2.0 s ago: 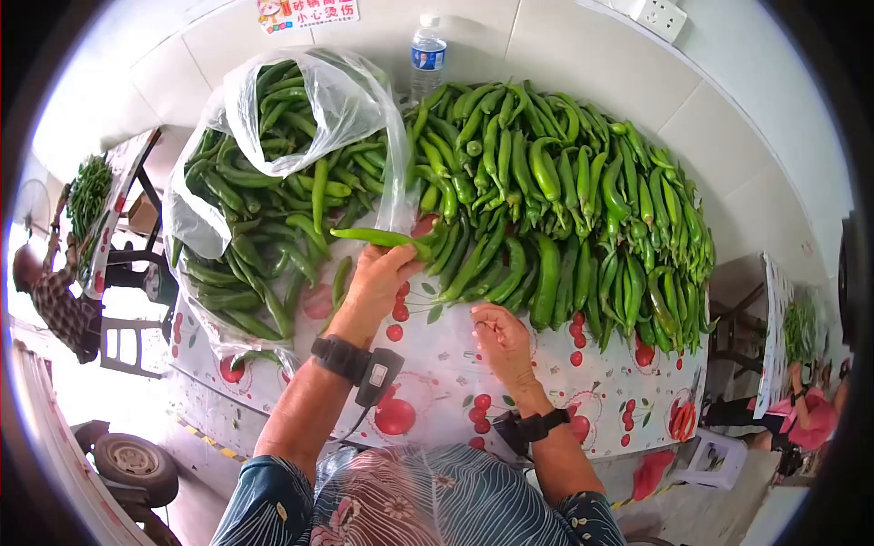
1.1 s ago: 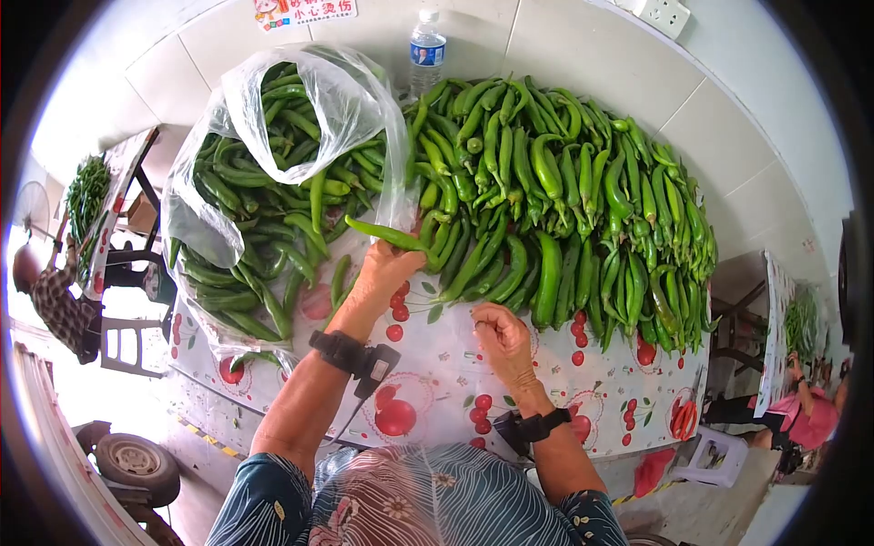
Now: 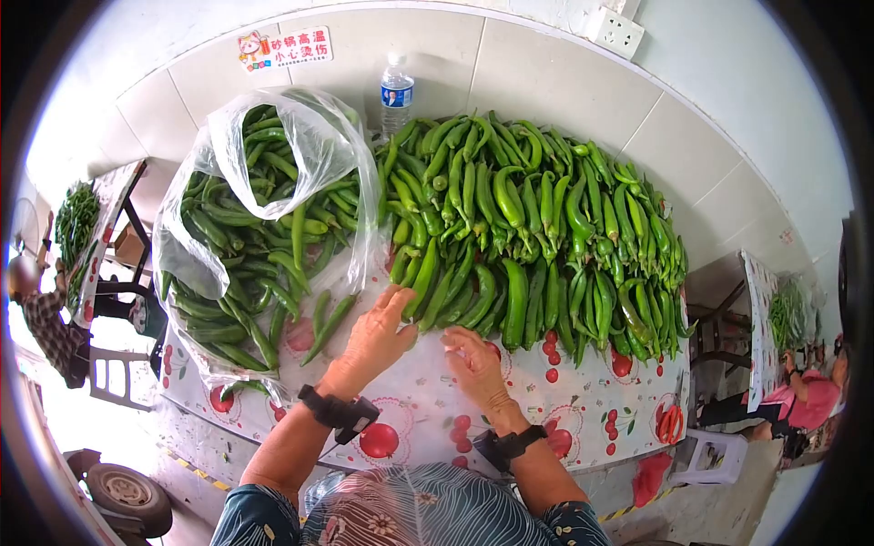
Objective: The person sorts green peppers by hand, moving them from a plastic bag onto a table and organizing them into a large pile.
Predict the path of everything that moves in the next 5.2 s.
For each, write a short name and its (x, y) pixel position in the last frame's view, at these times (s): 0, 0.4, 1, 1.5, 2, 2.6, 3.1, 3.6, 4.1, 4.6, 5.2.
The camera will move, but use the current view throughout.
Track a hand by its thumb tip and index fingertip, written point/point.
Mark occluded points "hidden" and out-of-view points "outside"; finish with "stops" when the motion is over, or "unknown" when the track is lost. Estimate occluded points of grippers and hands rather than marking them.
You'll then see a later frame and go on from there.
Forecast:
large hooked green pepper: hidden hidden hidden hidden hidden (247, 227) (302, 283) (369, 345) (415, 360) (415, 359) (423, 369)
long curved green pepper: hidden hidden hidden hidden hidden hidden (269, 279) (333, 330) stops
left hand: (411, 328)/(411, 293) (357, 331)/(357, 306) (218, 300)/(195, 264) (213, 247)/(191, 223) (244, 266)/(213, 235) (244, 260)/(228, 241) (308, 353)/(289, 319) (351, 410)/(357, 387) (362, 418)/(365, 397) (363, 419)/(372, 396) (308, 366)/(301, 339)
right hand: (450, 354)/(445, 341) (453, 357)/(448, 341) (357, 339)/(354, 319) (283, 245)/(284, 208) (256, 255)/(262, 207) (244, 260)/(255, 226) (317, 338)/(309, 300) (402, 406)/(396, 364) (468, 412)/(467, 382) (433, 416)/(444, 366) (450, 411)/(458, 393)

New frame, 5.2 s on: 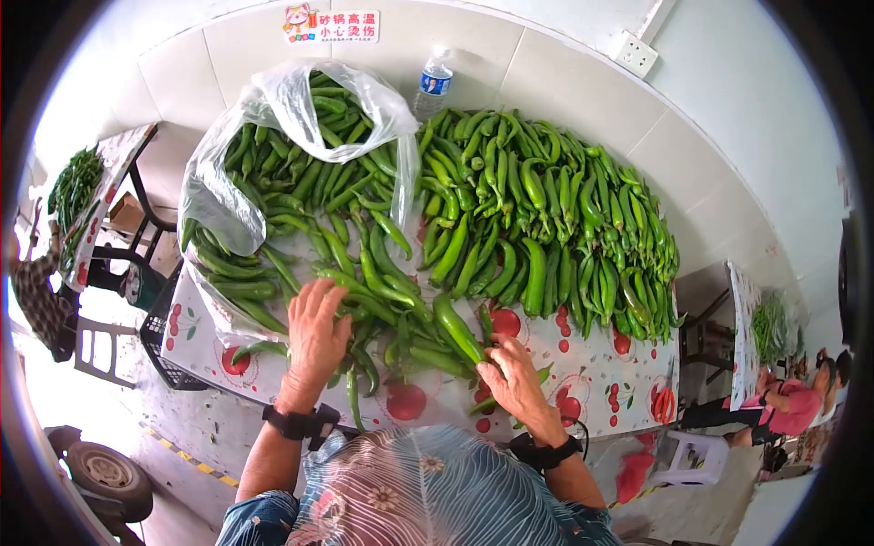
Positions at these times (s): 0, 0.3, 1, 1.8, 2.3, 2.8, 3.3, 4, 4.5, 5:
large hooked green pepper: (457, 328) (458, 327) (442, 268) (415, 241) stops
short curved green pepper: hidden hidden hidden (401, 285) (401, 285) (401, 285) (410, 287) (473, 236) (439, 239) (434, 232)
right hand: (480, 369)/(488, 353) (492, 355)/(491, 354) (483, 315)/(476, 296) (439, 276)/(447, 262) (436, 277)/(442, 264) (436, 277)/(444, 264) (425, 309)/(435, 291) (486, 257)/(494, 239) (458, 265)/(463, 256) (453, 300)/(459, 291)

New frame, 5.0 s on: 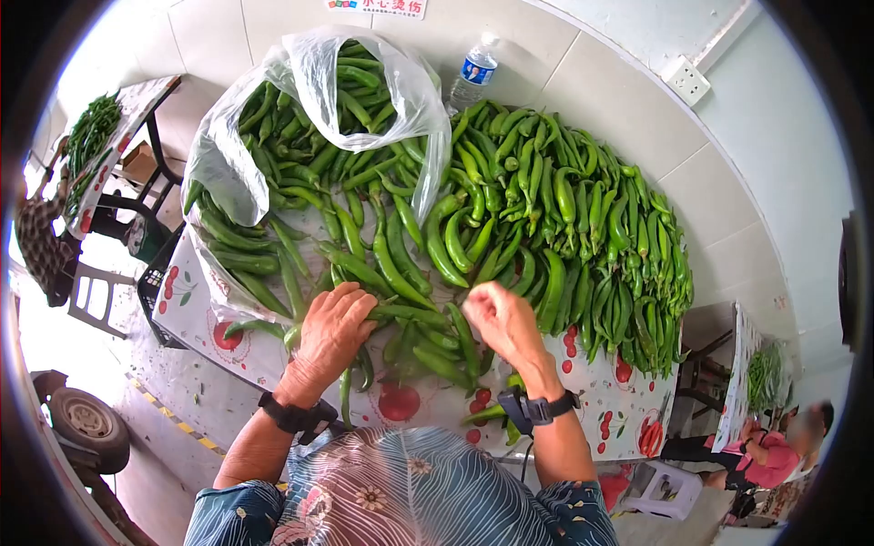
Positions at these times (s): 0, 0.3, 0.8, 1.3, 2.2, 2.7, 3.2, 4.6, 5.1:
slender green pepper: (407, 314) (422, 314) (475, 254) (511, 250) (506, 244) (498, 245) (491, 254) stops
slim dark green pepper: (466, 341) (480, 344) (524, 292) (552, 292) (526, 261) (521, 264) hidden hidden hidden
left hand: (368, 328)/(372, 301) (394, 327)/(399, 301) (461, 286)/(457, 248) (502, 258)/(518, 230) (492, 279)/(499, 261) (484, 268)/(481, 256) (432, 275)/(435, 259) (371, 268)/(376, 256) (383, 286)/(388, 271)
right hand: (466, 307)/(473, 297) (480, 332)/(484, 319) (534, 284)/(535, 268) (550, 266)/(562, 257) (510, 284)/(515, 266) (510, 284)/(513, 267) (514, 286)/(516, 272) (408, 313)/(420, 270) (413, 294)/(406, 285)

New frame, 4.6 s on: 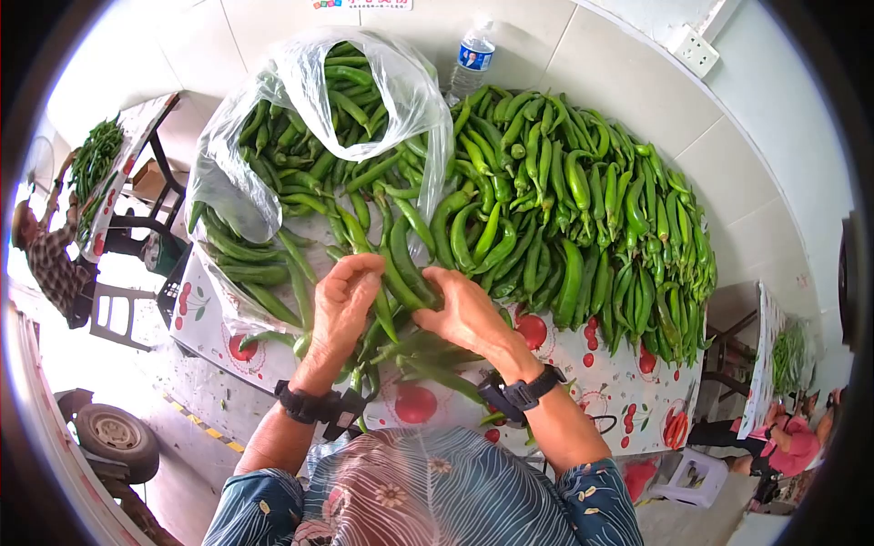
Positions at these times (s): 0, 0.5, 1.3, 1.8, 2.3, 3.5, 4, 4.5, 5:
long curved green pepper: (396, 280) (407, 287) (568, 258) (571, 274) (551, 268) (573, 288) stops
thick green pepper: (407, 265) (407, 265) (580, 272) (584, 270) (578, 271) (588, 281) stops
long tapered green pepper: (382, 308) (382, 299) (542, 272) (501, 248) (490, 275) (485, 293) (527, 267) (535, 266) (523, 267)
left hand: (375, 274)/(379, 260) (387, 292)/(392, 276) (551, 279)/(560, 275) (525, 273)/(531, 268) (515, 289)/(522, 284) (502, 327)/(515, 322) (544, 311)/(556, 306) (557, 278)/(559, 279) (544, 277)/(555, 269)
right hand: (418, 316)/(429, 270) (419, 298)/(414, 288) (551, 309)/(557, 287) (562, 324)/(579, 297) (548, 310)/(561, 288) (575, 311)/(586, 278) (612, 290)/(620, 271) (552, 307)/(556, 292) (579, 328)/(579, 315)

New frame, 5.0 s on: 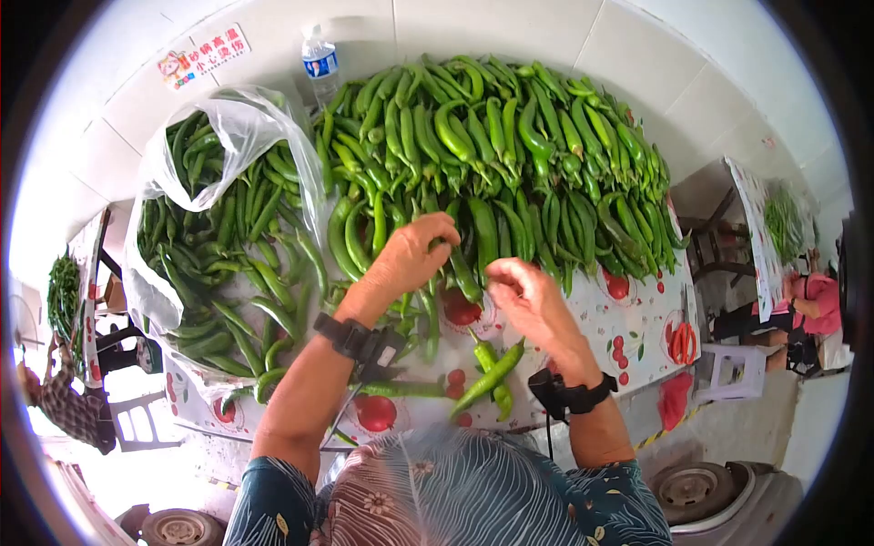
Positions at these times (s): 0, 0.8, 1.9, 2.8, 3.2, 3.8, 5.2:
small yellow-green pepper: (493, 377) (505, 372) (538, 228) (541, 236) stops
pointed light green pepper: (490, 377) (484, 369) (478, 308) (506, 251) (511, 228) (506, 238) (506, 238)
left hand: (441, 248)/(451, 236) (471, 384)/(471, 357) (473, 328)/(469, 310) (474, 310)/(475, 293) (447, 332)/(452, 314) (349, 361)/(351, 337) (371, 419)/(377, 396)
right hand: (496, 288)/(492, 274) (490, 378)/(504, 365) (540, 251)/(554, 246) (502, 292)/(513, 265) (513, 252)/(521, 236) (481, 301)/(483, 289) (458, 401)/(425, 369)

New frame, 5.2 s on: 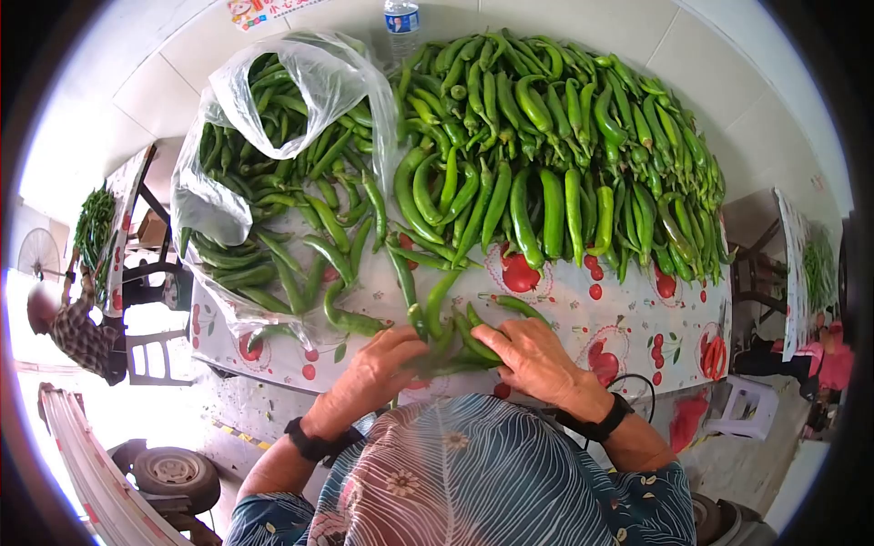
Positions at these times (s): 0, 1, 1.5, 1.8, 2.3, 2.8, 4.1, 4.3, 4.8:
thin curved green pepper: (520, 308) (566, 302) (645, 221) (642, 204) (641, 221) stops
medium green pepper: (478, 341) (541, 328) (541, 328) (541, 328) (541, 328) (534, 323) (707, 241) (703, 239) (701, 235)
left hand: (412, 372)/(424, 349) (435, 346)/(455, 320) stops
right hand: (502, 368)/(478, 328) (580, 320)/(590, 310) (645, 247)/(650, 251) (625, 220)/(628, 227) (578, 313)/(580, 295) (547, 356)/(556, 319) (702, 252)/(716, 247) (698, 252)/(714, 245) (703, 257)/(711, 252)

